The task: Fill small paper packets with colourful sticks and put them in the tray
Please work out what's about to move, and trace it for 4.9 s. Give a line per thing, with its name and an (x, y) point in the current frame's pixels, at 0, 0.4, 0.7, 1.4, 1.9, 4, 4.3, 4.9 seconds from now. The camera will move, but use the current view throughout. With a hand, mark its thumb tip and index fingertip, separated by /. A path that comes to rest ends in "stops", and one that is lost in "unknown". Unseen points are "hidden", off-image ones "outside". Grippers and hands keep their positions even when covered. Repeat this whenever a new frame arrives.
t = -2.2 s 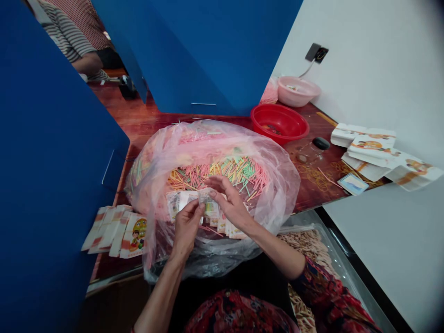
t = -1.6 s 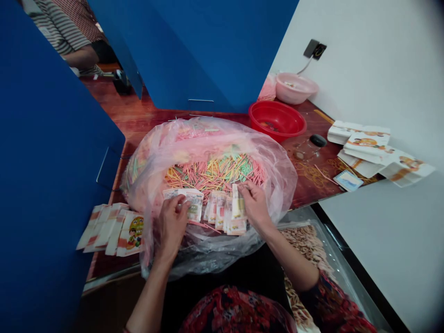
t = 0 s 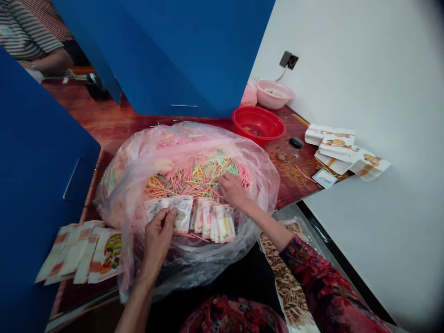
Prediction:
left hand: (177, 211)/(178, 217) (179, 212)/(179, 217) (178, 213)/(178, 218) (180, 215)/(181, 220) (178, 214)/(178, 219) (171, 214)/(177, 212) (169, 212)/(174, 211) (168, 216)/(176, 223)
right hand: (218, 185)/(214, 186) (226, 178)/(223, 178) (228, 178)/(225, 181) (217, 182)/(215, 183) (222, 171)/(221, 174) unknown

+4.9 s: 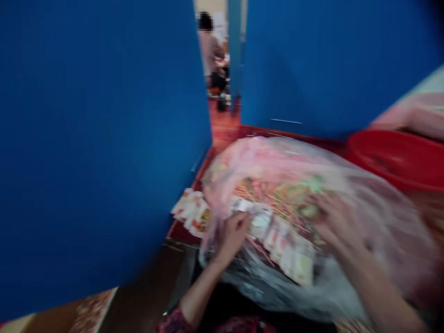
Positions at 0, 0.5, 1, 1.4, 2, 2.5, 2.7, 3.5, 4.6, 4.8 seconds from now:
small printed packet: (259, 222) (283, 228) (285, 237) (294, 235) (290, 233) (292, 236) (293, 237) (310, 251) (348, 274) (348, 274)
small printed packet: hidden hidden hidden hidden hidden hidden hidden (262, 217) (265, 217) (274, 221)
small bunch of colourful sticks: hidden (281, 204) (281, 212) (274, 220) hidden hidden hidden hidden hidden hidden
left hand: (255, 218)/(257, 227) (264, 221)/(264, 229) (265, 224)/(267, 228) (265, 221)/(266, 225) (265, 221)/(263, 220) (267, 224)/(266, 222) (264, 223)/(263, 219) (282, 241)/(276, 239) (269, 225)/(265, 228) (276, 232)/(273, 232)

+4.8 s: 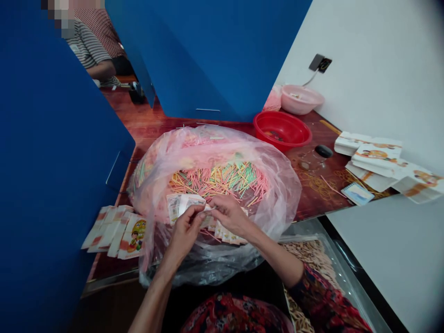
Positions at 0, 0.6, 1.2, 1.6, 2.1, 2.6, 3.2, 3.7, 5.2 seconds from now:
small printed packet: (201, 205) (203, 210) (203, 213) (197, 208) (193, 211) (189, 202) (220, 173) (205, 173) (190, 201)
left hand: (207, 214)/(207, 215) (204, 211)/(205, 214) (200, 207)/(201, 216) (190, 207)/(193, 214) (189, 209)/(191, 216) (184, 198)/(188, 203) (216, 168)/(217, 174) (203, 168)/(205, 171) (189, 196)/(189, 198)
right hand: (206, 209)/(210, 215) (207, 204)/(214, 212) (209, 197)/(218, 206) (230, 176)/(226, 175) (230, 179)/(226, 178) (222, 176)/(225, 181) (214, 194)/(217, 189) (228, 173)/(233, 177) (238, 179)/(240, 181)

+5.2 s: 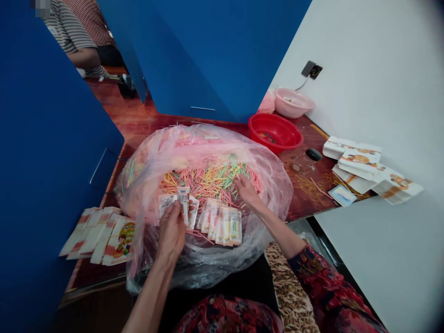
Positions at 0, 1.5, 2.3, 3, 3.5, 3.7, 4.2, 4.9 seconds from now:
small printed packet: (183, 203) (188, 206) (201, 213) (200, 211) (202, 215) (200, 214) (202, 215) (196, 211)
small bunch of colourful sticks: (234, 181) (228, 186) (210, 191) (206, 190) (207, 189) (206, 190) (210, 191) hidden
left hand: (182, 198)/(182, 200) (185, 203)/(187, 203) (197, 207)/(199, 208) (195, 207)/(198, 212) (198, 209)/(200, 215) (196, 208)/(198, 213) (198, 209)/(199, 210) (193, 206)/(194, 202)
right hand: (232, 180)/(234, 183) (228, 187)/(225, 181) (208, 178)/(207, 183) (205, 182)/(203, 184) (205, 175)/(207, 182) (204, 182)/(206, 186) (213, 174)/(216, 180) (195, 195)/(191, 197)

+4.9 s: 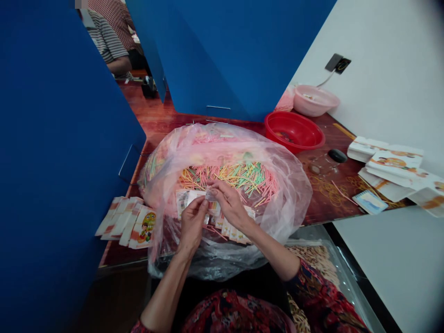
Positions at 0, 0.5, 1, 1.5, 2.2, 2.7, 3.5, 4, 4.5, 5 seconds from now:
small printed packet: (212, 205) (215, 201) (220, 203) (257, 220) (252, 217) (257, 214) stops
small printed packet: hidden hidden (205, 206) (205, 206) (203, 207) (212, 206) (216, 203) (213, 204) (216, 205) (217, 206)
small bunch of mostly green sticks: hidden hidden hidden hidden hidden hidden hidden (247, 167) (246, 182) (248, 183)
left hand: (209, 201)/(210, 197) (211, 201)/(211, 196) (223, 212)/(222, 210) (200, 208)/(194, 199) (192, 204)/(191, 199) (200, 209)/(198, 206) (201, 204)/(204, 205) (198, 203)/(201, 202) (200, 203)/(202, 201) (205, 204)/(207, 208)
right hand: (213, 190)/(209, 192) (220, 193)/(225, 198) (214, 199)/(217, 198) (259, 206)/(259, 206) (248, 208)/(242, 205) (202, 200)/(207, 207) (245, 179)/(239, 177) (246, 169)/(245, 173) (243, 185)/(242, 181) (247, 174)/(250, 169)

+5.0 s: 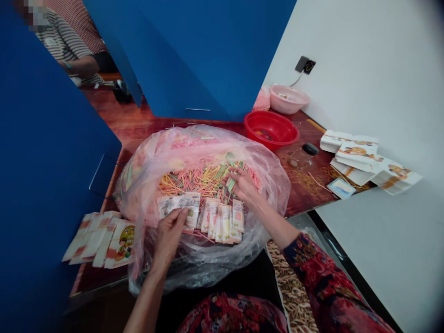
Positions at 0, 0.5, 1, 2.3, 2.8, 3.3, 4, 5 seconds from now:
small printed packet: (191, 212) (196, 214) (195, 217) (189, 215) (239, 216) (242, 220) hidden hidden
bundle of filled paper packets: (220, 221) (220, 221) (220, 221) (220, 221) (220, 221) (230, 224) (235, 223) (238, 212)
small bunch of mostly green sticks: (230, 183) (210, 189) (205, 197) hidden hidden hidden hidden hidden
left hand: (187, 210)/(191, 213) (196, 216)/(199, 219) (196, 214)/(200, 216) (199, 213)/(196, 207) (208, 218)/(203, 207) (214, 215)/(210, 209) (230, 223)/(219, 208) (223, 219)/(213, 203)
right hand: (229, 175)/(232, 169) (209, 173)/(212, 172) (204, 184)/(203, 182) (196, 198)/(197, 199) (242, 201)/(241, 204) (240, 206)/(237, 203) (236, 211)/(237, 200) (224, 218)/(245, 195)

